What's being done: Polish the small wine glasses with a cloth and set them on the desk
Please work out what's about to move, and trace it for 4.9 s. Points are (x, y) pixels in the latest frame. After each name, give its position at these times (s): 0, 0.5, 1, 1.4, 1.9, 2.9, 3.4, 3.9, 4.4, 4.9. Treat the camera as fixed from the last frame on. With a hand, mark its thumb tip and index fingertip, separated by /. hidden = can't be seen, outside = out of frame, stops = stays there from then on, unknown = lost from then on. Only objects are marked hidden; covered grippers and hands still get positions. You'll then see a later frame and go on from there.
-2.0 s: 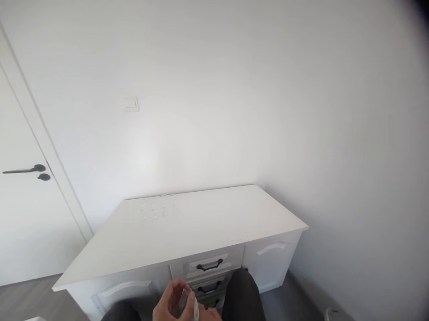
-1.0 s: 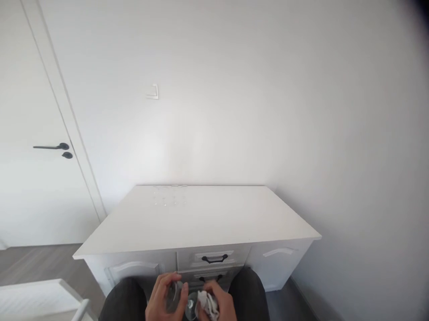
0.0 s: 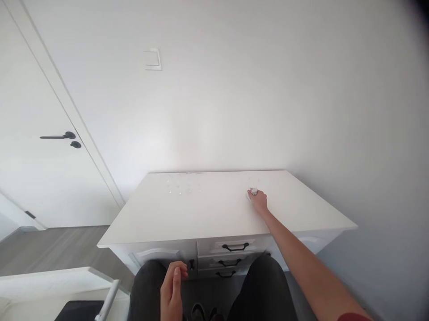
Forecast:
white polishing cloth: (253, 192) (252, 192) (248, 190) (253, 193) (222, 262) (241, 282) (242, 265) (224, 286) (245, 285) (226, 300)
small clear wine glass: (198, 185) (198, 185) (201, 185) (212, 215) hidden (209, 272) (196, 273) (200, 284) (230, 288) (216, 300)
left hand: (181, 266)/(188, 269) (206, 191)/(203, 190) (209, 181)/(209, 181) (223, 213)/(218, 213) unknown
right hand: (249, 192)/(252, 191) (248, 194)/(251, 193) (248, 192)/(251, 191) (250, 193)/(252, 191) (228, 256)/(227, 246) (247, 272)/(243, 274) (243, 265)/(239, 259) (231, 296)/(221, 293) (248, 296)/(248, 268) (238, 292)/(225, 276)

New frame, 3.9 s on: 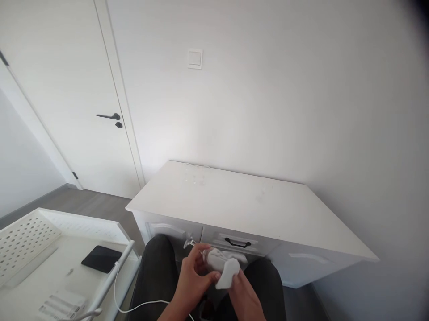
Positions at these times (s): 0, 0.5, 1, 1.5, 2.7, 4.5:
white polishing cloth: (225, 266) (243, 270) (226, 275) (225, 279) (269, 266) (264, 293)
small clear wine glass: (206, 255) (232, 267) (220, 270) (210, 273) (244, 272) (239, 272)
left hand: (219, 269)/(209, 247) (237, 280)/(236, 263) (206, 249)/(206, 252) (198, 247)/(192, 256) (233, 280)/(229, 286) (226, 276)/(225, 277)
right hand: (230, 275)/(221, 271) (246, 279)/(249, 258) (237, 270)/(227, 258) (218, 311)/(213, 296) (283, 270)/(277, 266) (259, 289)/(255, 271)

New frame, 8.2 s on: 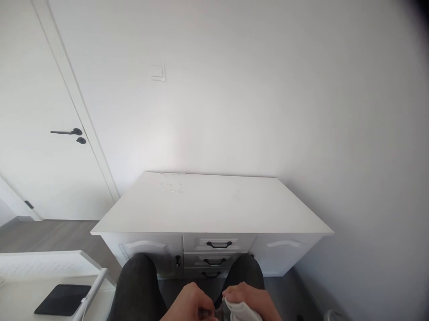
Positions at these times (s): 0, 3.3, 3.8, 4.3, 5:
white polishing cloth: hidden (225, 273) (202, 271) (208, 271) (221, 262)
small clear wine glass: (221, 313) (224, 264) (203, 257) (205, 255) (219, 266)

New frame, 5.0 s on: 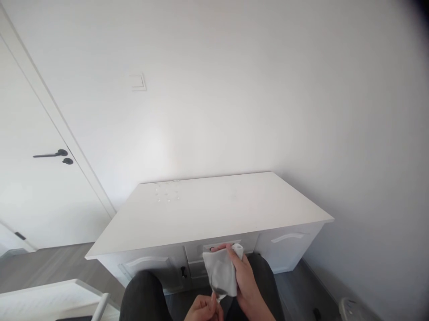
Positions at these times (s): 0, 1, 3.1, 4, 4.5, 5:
white polishing cloth: (222, 270) (219, 276) (280, 282) (222, 289) (215, 283) (201, 287)
small clear wine glass: (220, 275) (216, 272) (201, 275) (199, 279) (199, 287) (199, 297)
right hand: (231, 243)/(222, 250) (232, 256)/(219, 262) (276, 265)/(276, 242) (232, 272)/(237, 277) (200, 302)/(184, 293) (207, 265)/(195, 272)

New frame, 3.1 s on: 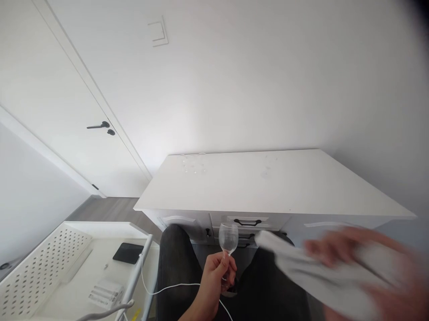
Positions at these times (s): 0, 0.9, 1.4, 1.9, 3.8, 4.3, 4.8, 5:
white polishing cloth: (332, 276) (247, 258) (242, 253) (229, 254) (238, 245) (237, 255) (255, 256) (233, 275)
small clear wine glass: (228, 243) (226, 244) (226, 251) (226, 260) hidden (242, 244) (263, 241) (233, 256)
left hand: (229, 250)/(235, 270) (227, 254)/(230, 272) (225, 269)/(227, 275) (227, 265)/(221, 282) (240, 259)/(239, 277) unknown
right hand: (331, 259)/(329, 232) (258, 245)/(264, 251) (226, 263)/(211, 253) (235, 236)/(223, 240) (257, 251)/(247, 249) (232, 244)/(232, 244) (249, 253)/(250, 249) (230, 282)/(224, 262)

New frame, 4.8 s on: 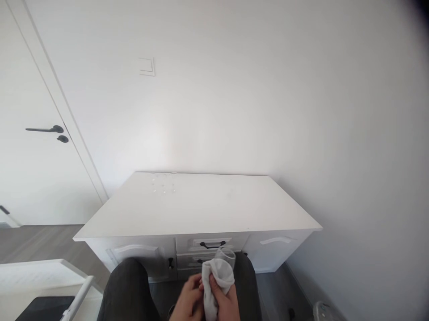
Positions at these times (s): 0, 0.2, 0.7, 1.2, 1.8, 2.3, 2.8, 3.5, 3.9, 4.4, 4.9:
white polishing cloth: (217, 281) (193, 309) (189, 298) (185, 288) (206, 265) (227, 260) (212, 269) (232, 269) (240, 234) (246, 209) (235, 201)
small clear wine glass: (224, 262) (195, 284) (179, 282) (166, 281) (186, 284) (203, 283) (188, 290) (199, 292) (220, 286) (244, 205) (234, 196)
left hand: (202, 288)/(202, 279) (194, 281)/(200, 260) (190, 280)/(186, 271) (177, 274)/(175, 263) (193, 298)/(187, 265) (202, 305)/(197, 272) (156, 316)/(177, 296) (206, 299)/(200, 281) (236, 290)/(222, 264) (199, 281)/(203, 294) unknown
right hand: (211, 278)/(213, 275) (189, 317)/(185, 295) unknown

